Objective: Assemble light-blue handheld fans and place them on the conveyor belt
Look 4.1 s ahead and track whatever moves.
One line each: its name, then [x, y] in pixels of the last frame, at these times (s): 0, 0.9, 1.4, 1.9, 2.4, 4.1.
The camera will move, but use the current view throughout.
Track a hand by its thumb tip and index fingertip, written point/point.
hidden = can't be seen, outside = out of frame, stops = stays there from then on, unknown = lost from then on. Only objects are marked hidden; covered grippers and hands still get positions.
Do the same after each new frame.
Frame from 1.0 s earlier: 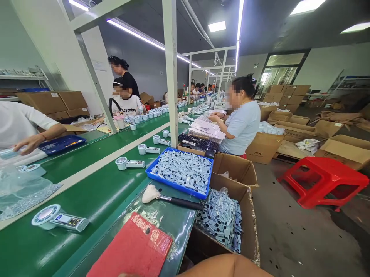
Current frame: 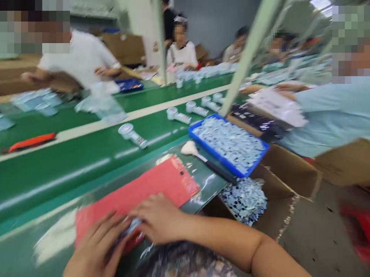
light-blue handheld fan body: [132, 226] [119, 235] [102, 174] [93, 151] stops
small light-blue cover with black oval: [135, 223] [129, 229] hidden hidden hidden hidden
left hand: [124, 238]/[133, 223] [121, 233]/[128, 221] [88, 176]/[102, 172] [115, 175]/[129, 163] unknown
right hand: [133, 231]/[126, 218] [137, 230]/[126, 222] [170, 197]/[161, 186] [224, 136]/[218, 133] [213, 129]/[214, 127] [134, 197]/[131, 199]

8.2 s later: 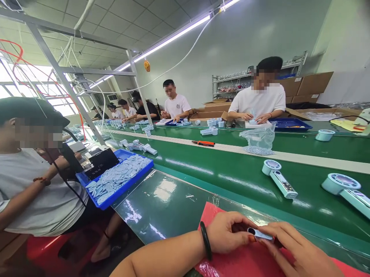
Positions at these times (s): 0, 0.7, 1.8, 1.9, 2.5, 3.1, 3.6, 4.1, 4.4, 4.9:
left hand: [260, 243]/[259, 230] [256, 245]/[254, 235] [262, 246]/[255, 237] [263, 245]/[256, 238] [262, 248]/[256, 238] [262, 248]/[256, 238] [264, 249]/[257, 238] [263, 250]/[256, 238] [264, 250]/[256, 239] [262, 244]/[255, 231]
right hand: [263, 240]/[256, 232] [261, 240]/[250, 233] [260, 243]/[249, 242] [260, 244]/[250, 242] [259, 243]/[252, 245] [259, 244]/[253, 245] [260, 244]/[252, 243] [259, 243]/[252, 243] [261, 243]/[251, 241] [265, 240]/[254, 232]

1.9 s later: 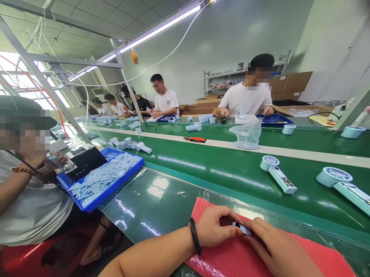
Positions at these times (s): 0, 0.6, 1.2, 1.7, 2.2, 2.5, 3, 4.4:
left hand: [249, 235]/[243, 228] [248, 237]/[242, 229] [248, 237]/[243, 228] [250, 238]/[244, 229] [249, 239]/[243, 229] [250, 239]/[243, 230] [248, 234]/[242, 222] [251, 243]/[244, 231]
right hand: [247, 233]/[238, 232] [246, 233]/[239, 235] [246, 233]/[240, 234] [246, 233]/[239, 233] [246, 232]/[239, 233] [247, 232]/[239, 231] [251, 230]/[241, 223] [248, 234]/[240, 227]

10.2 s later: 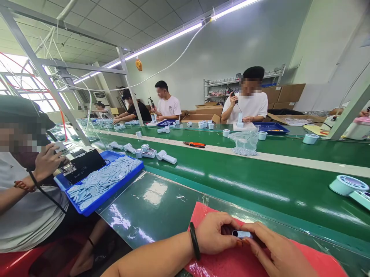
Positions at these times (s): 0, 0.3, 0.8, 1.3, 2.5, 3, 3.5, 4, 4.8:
left hand: [245, 248]/[240, 237] [246, 248]/[240, 238] [245, 248]/[240, 237] [243, 247]/[239, 237] [245, 248]/[239, 237] [245, 248]/[242, 238] [245, 248]/[240, 236] [242, 235]/[242, 234] [244, 236]/[244, 236]

